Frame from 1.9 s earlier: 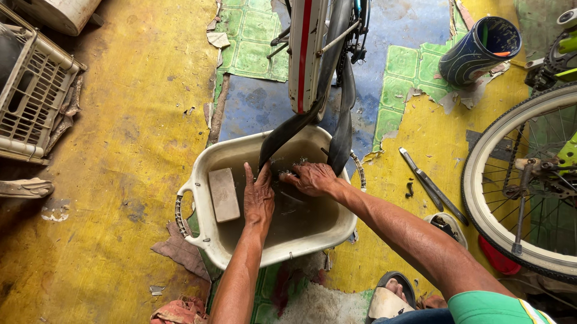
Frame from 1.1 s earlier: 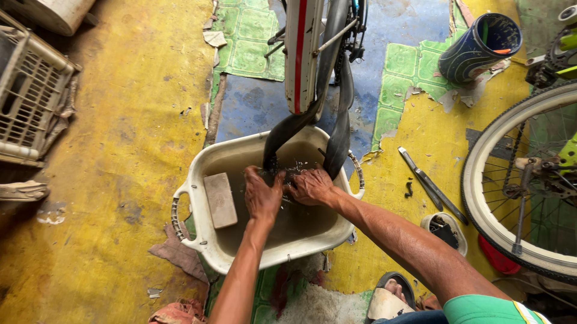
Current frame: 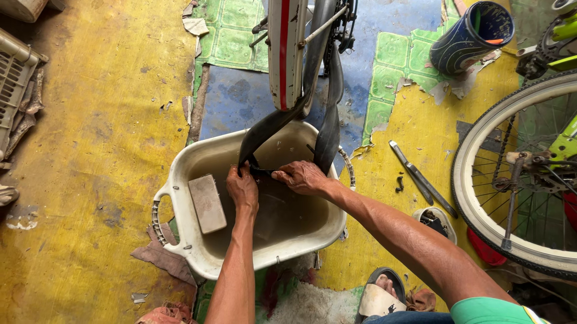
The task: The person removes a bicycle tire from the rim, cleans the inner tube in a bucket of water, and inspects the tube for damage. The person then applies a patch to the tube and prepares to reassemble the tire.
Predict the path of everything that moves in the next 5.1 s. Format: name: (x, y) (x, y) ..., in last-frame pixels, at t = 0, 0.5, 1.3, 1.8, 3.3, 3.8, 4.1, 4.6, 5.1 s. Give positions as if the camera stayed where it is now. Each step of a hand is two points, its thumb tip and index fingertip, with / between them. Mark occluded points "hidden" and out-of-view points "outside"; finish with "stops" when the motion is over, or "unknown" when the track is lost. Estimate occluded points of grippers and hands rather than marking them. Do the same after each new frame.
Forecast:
left hand: (244, 157)/(249, 164) (263, 165)/(265, 165) (259, 167)/(263, 166) (268, 172)/(271, 174) (273, 167)/(269, 185) (277, 171)/(281, 177) (273, 175)/(272, 184) (245, 169)/(249, 172) (261, 170)/(270, 167)
right hand: (275, 174)/(278, 176) (280, 178)/(285, 177) (276, 190)/(288, 177) (279, 183)/(284, 175) (276, 173)/(281, 171) (284, 167)/(285, 165) (283, 177)/(283, 169) (288, 174)/(291, 171) (293, 172)/(289, 165)

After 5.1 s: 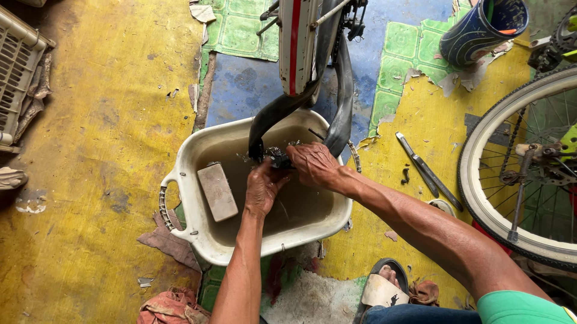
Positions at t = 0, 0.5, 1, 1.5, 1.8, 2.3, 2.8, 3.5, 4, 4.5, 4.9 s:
left hand: (268, 159)/(276, 156) (281, 163)/(285, 159) (286, 165)/(287, 162) (267, 161)/(271, 161) (271, 157)/(274, 162) (283, 162)/(285, 160) (284, 162)/(284, 154) (259, 153)/(261, 150) (255, 152)/(255, 156) (258, 152)/(260, 163) (266, 156)/(269, 157)
right hand: (299, 162)/(296, 155) (295, 166)/(295, 157) (293, 165)/(295, 161) (288, 173)/(302, 172) (298, 170)/(297, 168) (288, 164)/(293, 163) (292, 161)/(292, 159) (292, 170)/(295, 169) (285, 170)/(295, 170) (290, 170)/(294, 174) (294, 174)/(297, 176)

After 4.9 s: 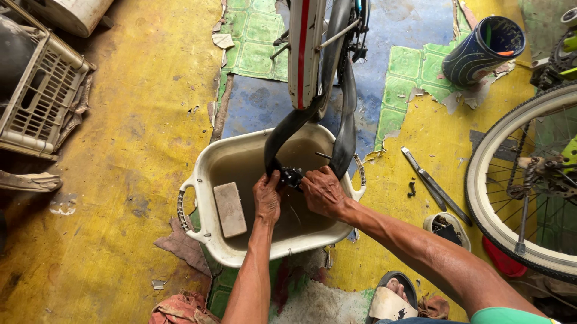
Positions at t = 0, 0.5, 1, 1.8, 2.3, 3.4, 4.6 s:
black bicycle inner tube: (279, 135) (280, 135) (283, 135) (286, 137) (281, 139) (309, 144) (271, 157)
left hand: (277, 168)/(280, 169) (281, 171)/(283, 168) (289, 172)/(286, 179) (280, 173)/(267, 187) (211, 197)/(204, 172) (212, 185)/(192, 160) (211, 184)/(209, 181)
right hand: (303, 185)/(306, 187) (294, 186)/(299, 176) (294, 187)/(301, 188) (298, 196)/(299, 191) (301, 191)/(304, 186) (357, 152)/(353, 140) (350, 179)/(370, 176)

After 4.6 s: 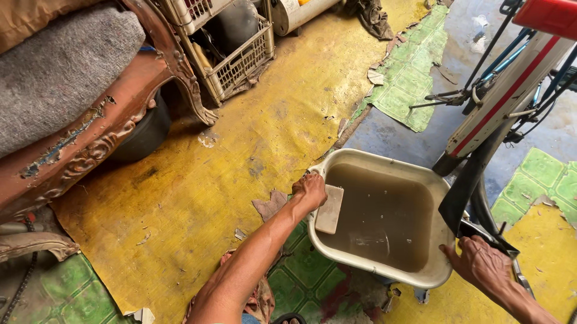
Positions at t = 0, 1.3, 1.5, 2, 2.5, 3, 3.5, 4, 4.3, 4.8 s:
black bicycle inner tube: (458, 196) (458, 196) (458, 196) (458, 196) (458, 196) (458, 196) (458, 196) (458, 196) (450, 192) (474, 159)
white plastic basin with handles: (380, 218) (333, 213) (314, 213) (267, 213) (220, 209) (196, 202) (190, 204) (238, 179) stops
left hand: (321, 184)/(318, 181) (267, 205)/(264, 205) (250, 215)/(243, 216) (213, 235)/(210, 248) (175, 245)/(177, 256) (155, 241)/(155, 258) (157, 233)/(143, 245) (217, 195)/(193, 184) (361, 211)/(338, 180) (396, 197)/(389, 199)
right hand: (444, 247)/(465, 256) (399, 221)/(406, 228) (379, 213)/(388, 216) (335, 188)/(342, 193) (281, 171)/(289, 173) (256, 162)/(262, 165) (287, 216)/(293, 212) (456, 236)/(436, 224) (420, 259)/(411, 242) (456, 217)/(447, 227)

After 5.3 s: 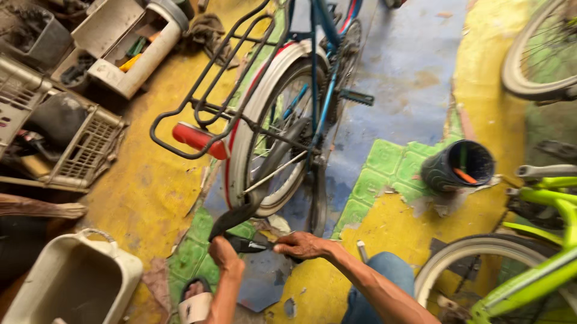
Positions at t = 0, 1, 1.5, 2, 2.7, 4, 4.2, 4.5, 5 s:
black bicycle inner tube: (234, 216) (220, 230) (212, 227) (211, 224) (213, 223) (223, 226) (222, 224) (216, 220) (215, 222)
left hand: (225, 230)/(229, 225) (230, 241)/(232, 242) (240, 255)/(242, 256) (237, 256)/(239, 259) (235, 253)/(238, 255) (245, 256)/(246, 266) (242, 254)/(242, 262) (243, 246)/(244, 252) (248, 250)/(250, 249)
right hand: (276, 247)/(278, 248) (256, 263)/(257, 260) (256, 264)/(255, 259) (244, 259)/(245, 251) (261, 262)/(265, 268) (271, 258)/(270, 272) (270, 262)/(272, 274) (269, 260)/(275, 267) (259, 270)/(271, 257)

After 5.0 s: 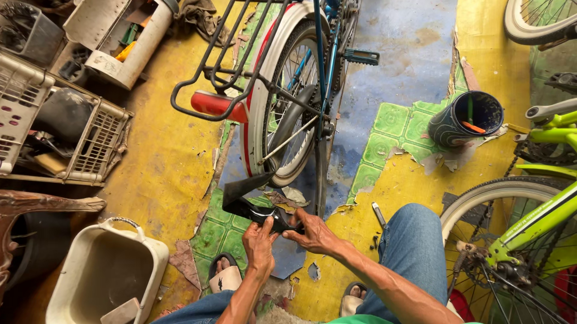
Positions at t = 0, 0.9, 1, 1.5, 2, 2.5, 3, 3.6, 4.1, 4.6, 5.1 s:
black bicycle inner tube: (240, 189) (241, 193) (243, 192) (248, 196) (244, 193) (244, 195) (243, 195) (246, 193) (253, 194) (236, 192) (236, 193)
left hand: (270, 219)/(272, 218) (272, 225)/(275, 226) (272, 225)/(275, 227) (268, 219)/(267, 232) (267, 221)/(267, 233) (269, 223)/(266, 236) (268, 222)/(264, 240) (274, 215)/(271, 229) (281, 221)/(284, 226) (251, 214)/(250, 218) (274, 224)/(269, 224)
right hand: (284, 235)/(293, 222) (279, 228)/(279, 224) (279, 229)/(280, 225) (282, 231)/(285, 227) (273, 242)/(281, 230) (272, 237)/(275, 237) (270, 232)/(272, 238) (274, 229)/(277, 229) (287, 216)/(287, 215) (287, 231)/(281, 218) (283, 227)/(283, 225)

